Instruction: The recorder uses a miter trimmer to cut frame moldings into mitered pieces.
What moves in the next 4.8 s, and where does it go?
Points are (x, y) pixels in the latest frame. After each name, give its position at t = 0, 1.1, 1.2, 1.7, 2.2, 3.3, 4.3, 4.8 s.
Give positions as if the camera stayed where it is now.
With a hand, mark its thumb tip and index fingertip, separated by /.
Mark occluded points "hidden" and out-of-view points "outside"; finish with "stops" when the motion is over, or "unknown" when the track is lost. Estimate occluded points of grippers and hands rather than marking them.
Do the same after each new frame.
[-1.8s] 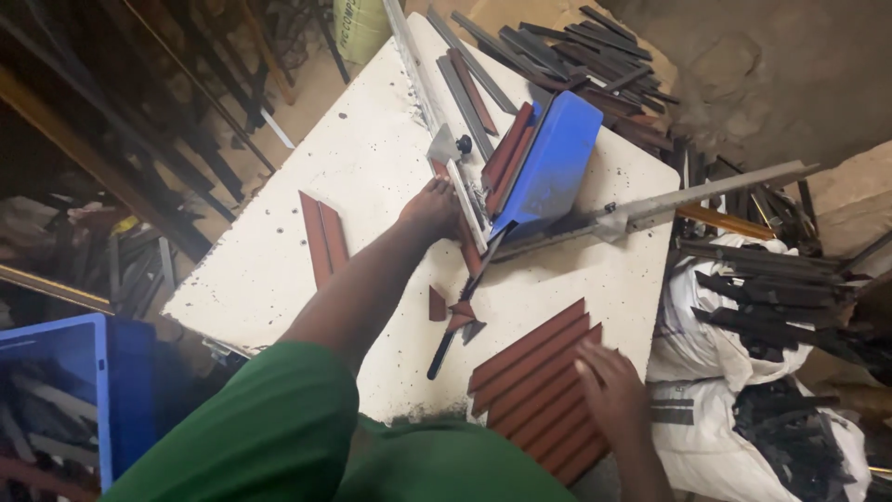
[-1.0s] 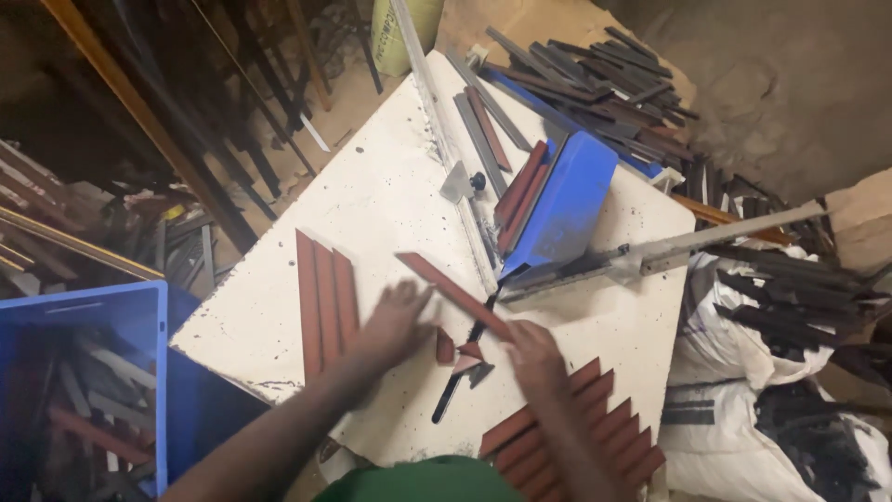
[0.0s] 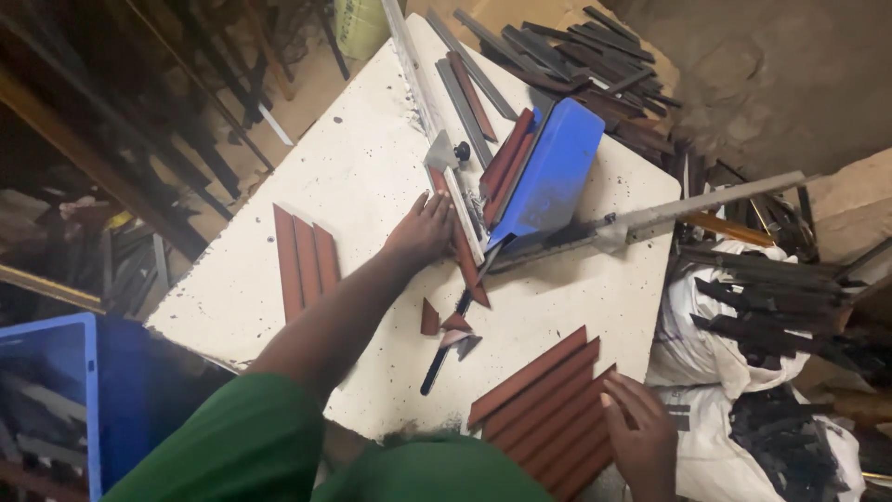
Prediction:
red-brown molding strip: (459, 240) (396, 264) (356, 271) (319, 280) stops
red-brown molding strip: (528, 375) (525, 353) (516, 329) (427, 269) (452, 259) (447, 242) (344, 337) (342, 310)
red-brown molding strip: (541, 389) (541, 389) (541, 389) (541, 389) (541, 389) (541, 389) (535, 413) (447, 288)
left hand: (455, 255)/(448, 204) (417, 278)/(409, 251) (390, 294)/(383, 269) (444, 326)/(451, 307) (438, 254)/(449, 226) (446, 267)/(442, 214) (368, 343)/(372, 306) (445, 303)/(436, 265)
right hand: (606, 396)/(611, 381) (573, 360)/(568, 342) (565, 354)/(564, 336) (494, 334)/(486, 319) (560, 397)/(563, 387) (587, 358)/(565, 330) (593, 376)/(576, 360) (508, 349)/(504, 342)

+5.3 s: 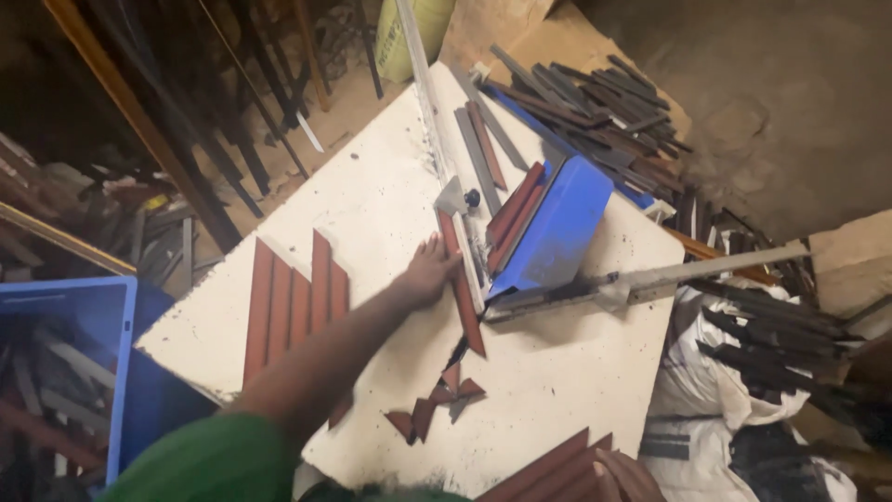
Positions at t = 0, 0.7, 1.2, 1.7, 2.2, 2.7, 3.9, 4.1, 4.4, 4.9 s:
red-brown molding strip: (461, 283) (474, 282) (469, 274) (392, 308) (340, 294) stops
red-brown molding strip: (537, 470) (537, 470) (538, 472) (532, 403) (461, 298) (464, 269) (348, 359) (340, 362) (344, 336) (344, 336)
red-brown molding strip: (560, 475) (560, 475) (560, 475) (560, 475) (560, 475) (560, 475) (555, 491) (541, 474) (504, 362) (459, 287)
left hand: (447, 276)/(459, 249) (470, 287)/(468, 231) (456, 262)/(469, 233) (413, 334)/(401, 289) (462, 301)/(461, 268) (465, 293)/(457, 231) (374, 358)/(379, 323) (381, 359)/(382, 329) (417, 350)/(417, 323) (456, 277)/(463, 253)
right hand: (599, 477)/(601, 458) (615, 493)/(622, 479) (593, 439)/(577, 420) (576, 436)/(579, 408) (536, 382)/(542, 365) (602, 450)/(610, 433) (609, 472)/(594, 447) (602, 461)/(590, 434) (542, 399)/(553, 375) (579, 450)/(589, 433)

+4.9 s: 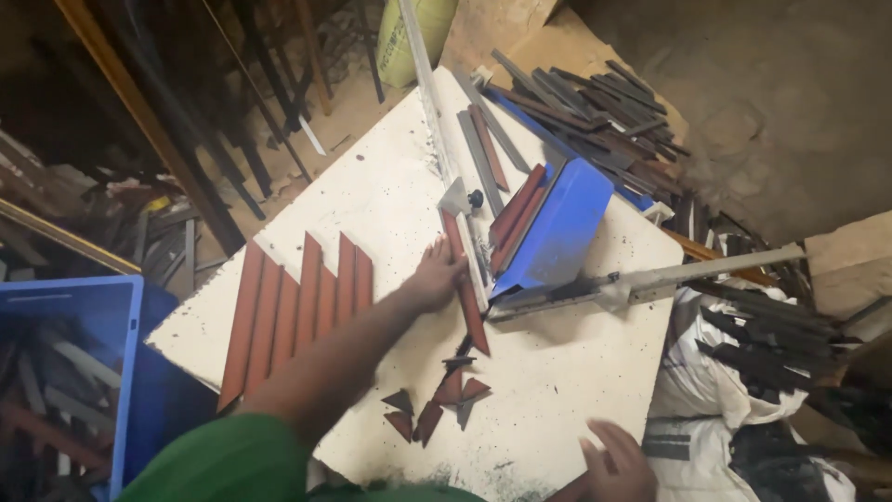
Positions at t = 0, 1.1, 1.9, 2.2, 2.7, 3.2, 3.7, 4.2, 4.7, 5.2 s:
red-brown molding strip: (569, 492) (574, 487) (586, 388) (667, 393) outside (761, 477) (528, 380) (673, 388) outside outside
left hand: (460, 274)/(465, 251) (461, 296)/(460, 240) (461, 299)/(463, 241) (464, 305)/(463, 241) (467, 293)/(468, 234) (469, 290)/(467, 236) (462, 300)/(464, 238) (465, 299)/(466, 237) (471, 283)/(469, 228) (467, 280)/(469, 231)
right hand: (584, 442)/(594, 425) (620, 470)/(603, 442) (639, 439)/(634, 407) (681, 464)/(694, 434) outside (705, 500)/(718, 468) (572, 438)/(566, 400) (714, 492)/(720, 459) outside outside

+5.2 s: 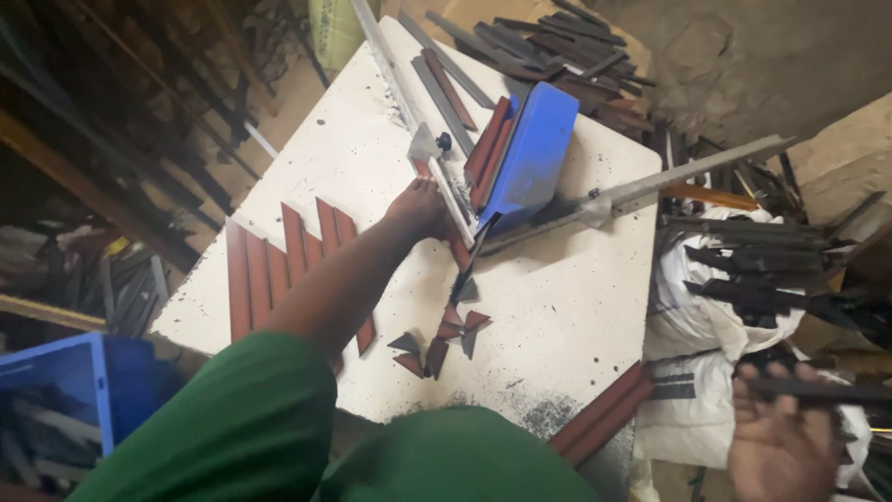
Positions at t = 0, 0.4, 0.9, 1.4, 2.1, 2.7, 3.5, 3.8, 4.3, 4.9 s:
red-brown molding strip: (446, 223) (378, 282) (346, 236) stops
red-brown molding strip: (819, 390) (531, 308) (432, 255) (434, 227) (442, 209) (373, 238) (346, 214) stops
red-brown molding strip: (596, 407) (596, 407) (596, 407) (596, 407) (576, 404) (497, 288) (440, 224) (439, 222) (435, 217) (370, 230)
red-brown molding strip: (609, 423) (609, 423) (609, 423) (609, 423) (609, 423) (609, 423) (609, 423) (609, 423) (594, 423) (451, 267)
left hand: (446, 242)/(439, 194) (401, 308)/(393, 275) (443, 278)/(432, 246) (437, 264)/(430, 211) (447, 241)/(437, 189) (409, 302)/(401, 269) (439, 252)/(432, 202) (443, 248)/(431, 195) (446, 248)/(434, 194) (415, 294)/(417, 271)
right hand: (785, 402)/(797, 375) (575, 373)/(576, 342) (526, 349)/(531, 324) (616, 397)/(623, 374) (632, 406)/(608, 373) (551, 339)/(548, 313) (629, 389)/(636, 370) (660, 398)/(669, 377) (651, 417)/(634, 384) (505, 322)/(509, 298)

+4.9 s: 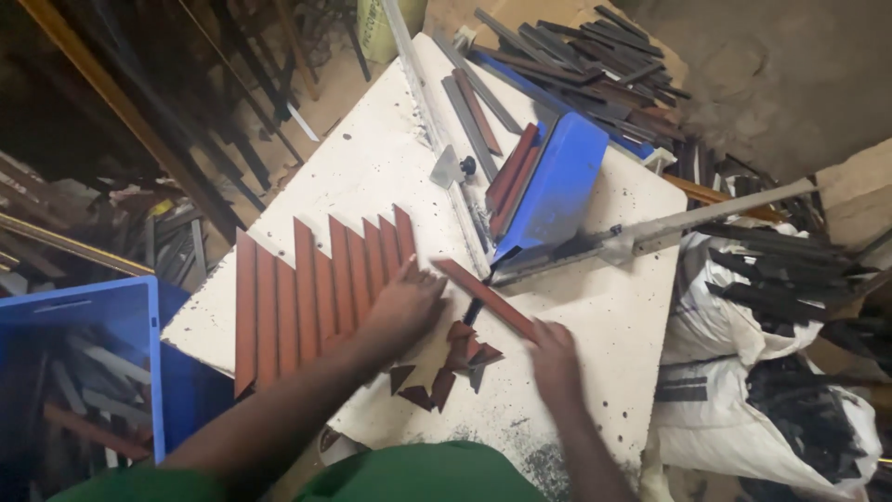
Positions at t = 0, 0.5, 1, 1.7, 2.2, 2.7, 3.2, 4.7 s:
red-brown molding strip: (488, 298) (465, 247) (472, 244) (474, 237) (466, 243) (466, 238) (416, 255) hidden
left hand: (440, 307)/(444, 283) (450, 250)/(463, 220) (467, 264)/(461, 207) (473, 257)/(470, 207) (462, 261)/(459, 229) (461, 266)/(458, 217) (459, 278)/(439, 259) outside
right hand: (528, 345)/(535, 320) (596, 420)/(611, 396) (665, 429)/(682, 397) (664, 446)/(674, 422) (460, 324)/(464, 292) (536, 361)/(532, 347) (571, 391)/(565, 376) (550, 379)/(560, 351)

